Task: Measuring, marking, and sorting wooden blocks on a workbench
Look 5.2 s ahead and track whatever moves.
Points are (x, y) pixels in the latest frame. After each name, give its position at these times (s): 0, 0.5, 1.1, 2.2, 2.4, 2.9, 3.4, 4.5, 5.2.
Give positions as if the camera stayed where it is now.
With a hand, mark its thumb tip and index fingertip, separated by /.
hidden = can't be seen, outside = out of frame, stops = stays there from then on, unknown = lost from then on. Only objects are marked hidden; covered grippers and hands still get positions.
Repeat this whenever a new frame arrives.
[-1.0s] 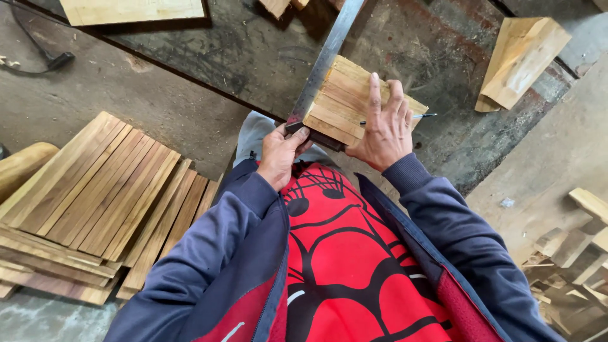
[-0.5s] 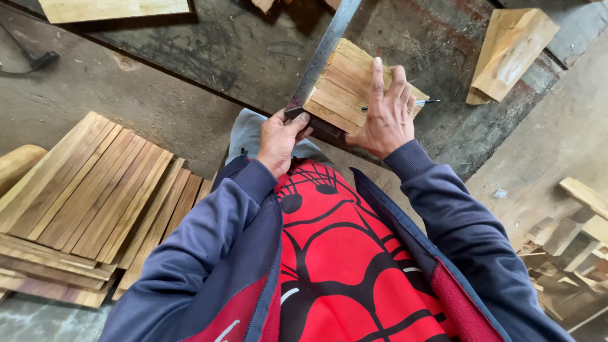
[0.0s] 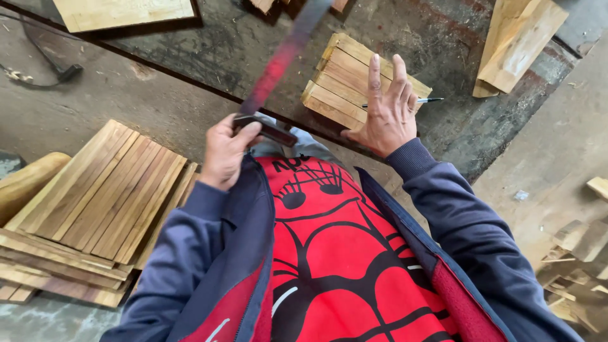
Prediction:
metal try square with dark handle: (275, 71) (394, 112) (529, 160) (491, 135) (491, 135) (491, 135) (491, 135) (488, 138) (328, 71)
thin marking pen: (416, 101) hidden hidden (387, 157) (387, 156) (390, 157) (390, 157) (457, 201) (363, 176)
left hand: (258, 126)/(254, 122) (348, 163)/(346, 154) (367, 171)/(359, 166) (305, 108)/(316, 82) (305, 106)/(316, 82) (307, 106)/(316, 86) (307, 105)/(315, 91) (357, 146)/(357, 137) (305, 148)/(304, 148)
right hand: (344, 139)/(376, 60) (410, 188)/(426, 159) (457, 185)/(471, 176) (377, 148)/(388, 141) (377, 149)/(384, 141) (380, 148)/(390, 140) (382, 146)/(388, 139) (434, 168)/(451, 169) (341, 174)/(356, 152)

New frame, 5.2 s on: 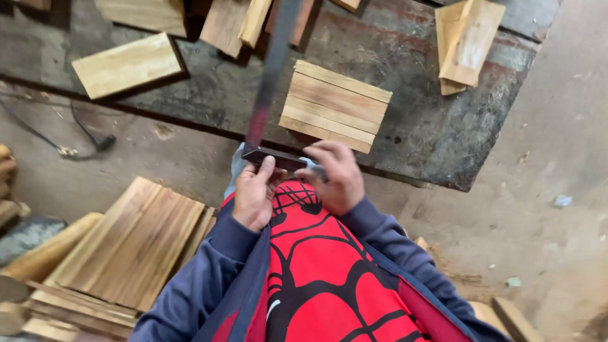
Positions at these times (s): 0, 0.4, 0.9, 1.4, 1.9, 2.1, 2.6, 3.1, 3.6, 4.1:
metal try square with dark handle: (269, 85) (275, 78) (291, 75) (290, 75) (286, 74) (287, 75) (287, 76) (288, 76) (286, 77) (284, 73)
thin marking pen: (318, 171) (392, 165) (372, 164) (376, 168) (380, 157) (378, 160) (376, 157) stops
left hand: (272, 159)/(272, 159) (279, 142)/(280, 143) (290, 132)/(292, 133) (290, 131)/(291, 134) (288, 128)/(290, 132) (289, 129)/(290, 132) (289, 130)/(290, 133) (290, 130)/(291, 133) (290, 128)/(289, 131) (288, 127)/(288, 129)
right hand: (297, 173)/(306, 150) (395, 140)/(393, 130) (371, 136)/(374, 127) (371, 140)/(376, 134) (368, 143)/(370, 141) (366, 142)/(370, 139) (364, 142)/(366, 138) (363, 137)/(361, 139) (363, 138)/(360, 141) (365, 137)/(366, 139)

